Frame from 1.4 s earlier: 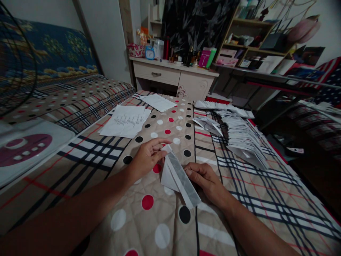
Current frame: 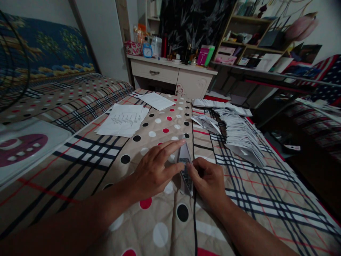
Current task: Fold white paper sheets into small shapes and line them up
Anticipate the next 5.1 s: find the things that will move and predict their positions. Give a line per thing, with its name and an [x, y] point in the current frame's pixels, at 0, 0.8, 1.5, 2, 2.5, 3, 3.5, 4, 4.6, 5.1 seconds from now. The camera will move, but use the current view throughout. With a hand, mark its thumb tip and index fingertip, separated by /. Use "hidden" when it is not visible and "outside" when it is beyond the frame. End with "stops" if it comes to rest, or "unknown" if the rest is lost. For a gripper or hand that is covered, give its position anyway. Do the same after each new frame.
folded white printed paper: [185, 169] [179, 172] [180, 166] [178, 169] [180, 171] [179, 172] [178, 176] [173, 171] [180, 162] [179, 175]
left hand: [173, 167]/[183, 165] [170, 173]/[177, 169] [178, 175]/[176, 167] [180, 179]/[175, 169] [175, 169]/[177, 168] [181, 167]/[175, 173] [179, 165]/[180, 155] [173, 164]/[169, 158] [174, 152]/[174, 144] [178, 161]/[181, 153]
right hand: [188, 165]/[193, 176] [188, 166]/[192, 179] [182, 166]/[187, 153] [181, 165]/[183, 169] [182, 164]/[187, 174] [178, 174]/[183, 176] [187, 163]/[184, 166] [181, 165]/[177, 158] [185, 160]/[193, 151] [182, 163]/[183, 158]

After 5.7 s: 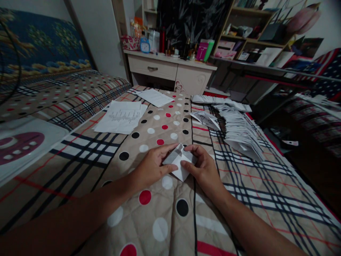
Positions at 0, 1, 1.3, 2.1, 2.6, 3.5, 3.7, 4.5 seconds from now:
folded white printed paper: [180, 162] [182, 165] [181, 164] [178, 172] [177, 168] [175, 171] [174, 174] [173, 175]
left hand: [181, 169]/[181, 144] [184, 175]/[186, 150] [182, 165]/[185, 151] [182, 157]/[180, 156] [181, 157]/[177, 157] [172, 152]/[178, 157] [177, 153]/[177, 158] [177, 155]/[176, 155]
right hand: [181, 161]/[186, 150] [186, 156]/[189, 154] [184, 161]/[186, 157] [186, 161]/[189, 165] [184, 161]/[185, 158] [185, 162]/[177, 160] [183, 164]/[176, 161] [176, 165]/[179, 169]

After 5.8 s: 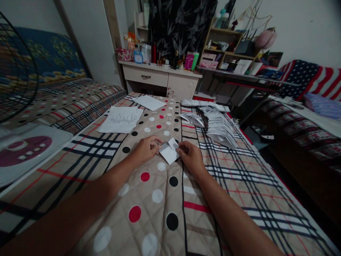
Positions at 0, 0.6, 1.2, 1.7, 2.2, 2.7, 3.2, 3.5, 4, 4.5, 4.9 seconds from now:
left hand: [161, 147]/[162, 144] [164, 153]/[167, 148] [163, 152]/[167, 154] [162, 153]/[166, 157] [167, 155]/[164, 159] [168, 157]/[164, 146] [165, 148]/[163, 151] [167, 143]/[164, 149] [175, 153]/[172, 153] [169, 150]/[169, 146] [161, 153]/[167, 153]
right hand: [178, 150]/[176, 148] [178, 153]/[175, 151] [181, 157]/[173, 158] [180, 158]/[172, 161] [174, 156]/[175, 162] [174, 156]/[179, 150] [177, 150]/[180, 154] [185, 141]/[180, 143] [178, 148]/[178, 149] [175, 149]/[176, 149] [179, 155]/[174, 154]

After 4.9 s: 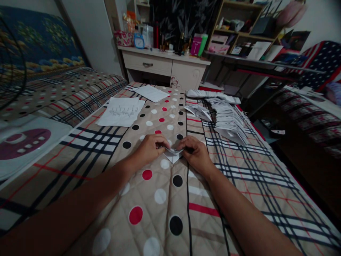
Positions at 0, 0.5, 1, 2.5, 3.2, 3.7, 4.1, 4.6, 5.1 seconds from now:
folded white printed paper: [173, 151] [171, 155] [170, 155] [171, 153] [175, 151] [177, 145] [172, 140] [178, 144] [181, 144]
left hand: [164, 148]/[170, 149] [162, 150]/[167, 156] [169, 148]/[167, 148] [170, 152]/[166, 150] [173, 146]/[170, 148] [177, 146]/[172, 144] [171, 141]/[167, 146] [174, 144]/[166, 153] [174, 148]/[176, 138]
right hand: [184, 151]/[178, 151] [183, 156]/[176, 160] [182, 158]/[175, 163] [181, 158]/[175, 163] [178, 148]/[178, 151] [183, 142]/[180, 148] [176, 147]/[177, 150] [183, 142]/[178, 157] [178, 145]/[181, 149]

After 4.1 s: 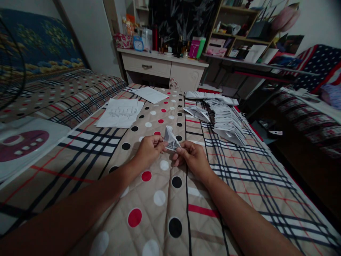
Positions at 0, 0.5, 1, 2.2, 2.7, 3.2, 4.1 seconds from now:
folded white printed paper: [171, 141] [177, 145] [180, 145] [181, 130] [177, 132] [176, 134] [175, 138]
left hand: [170, 142]/[166, 147] [173, 145]/[165, 154] [173, 149]/[175, 139] [185, 137]/[178, 135] [184, 135]/[177, 130] [183, 130]/[177, 133] [176, 125]/[171, 135]
right hand: [175, 148]/[176, 151] [182, 143]/[177, 158] [177, 146]/[180, 150] [186, 129]/[185, 137] [182, 131]/[183, 132] [179, 132]/[182, 135] [178, 134]/[180, 139]

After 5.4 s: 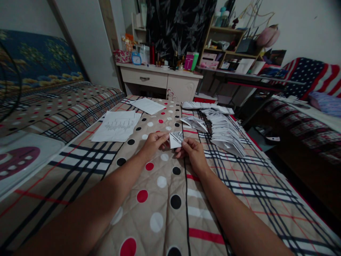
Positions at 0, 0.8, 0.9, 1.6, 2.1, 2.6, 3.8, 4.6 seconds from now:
folded white printed paper: [176, 139] [178, 141] [178, 141] [178, 144] [177, 143] [174, 142] [175, 146] [171, 140]
left hand: [171, 135]/[174, 138] [174, 144]/[176, 138] [172, 142]/[175, 138] [176, 144]/[177, 146] [170, 141]/[173, 142] [160, 137]/[161, 139] [169, 142]/[169, 143] [158, 124]/[154, 134]
right hand: [181, 141]/[180, 146] [179, 142]/[178, 146] [178, 144]/[177, 143] [180, 145]/[177, 142] [187, 144]/[182, 144] [184, 146]/[181, 143] [180, 144]/[179, 145] [186, 140]/[185, 142]

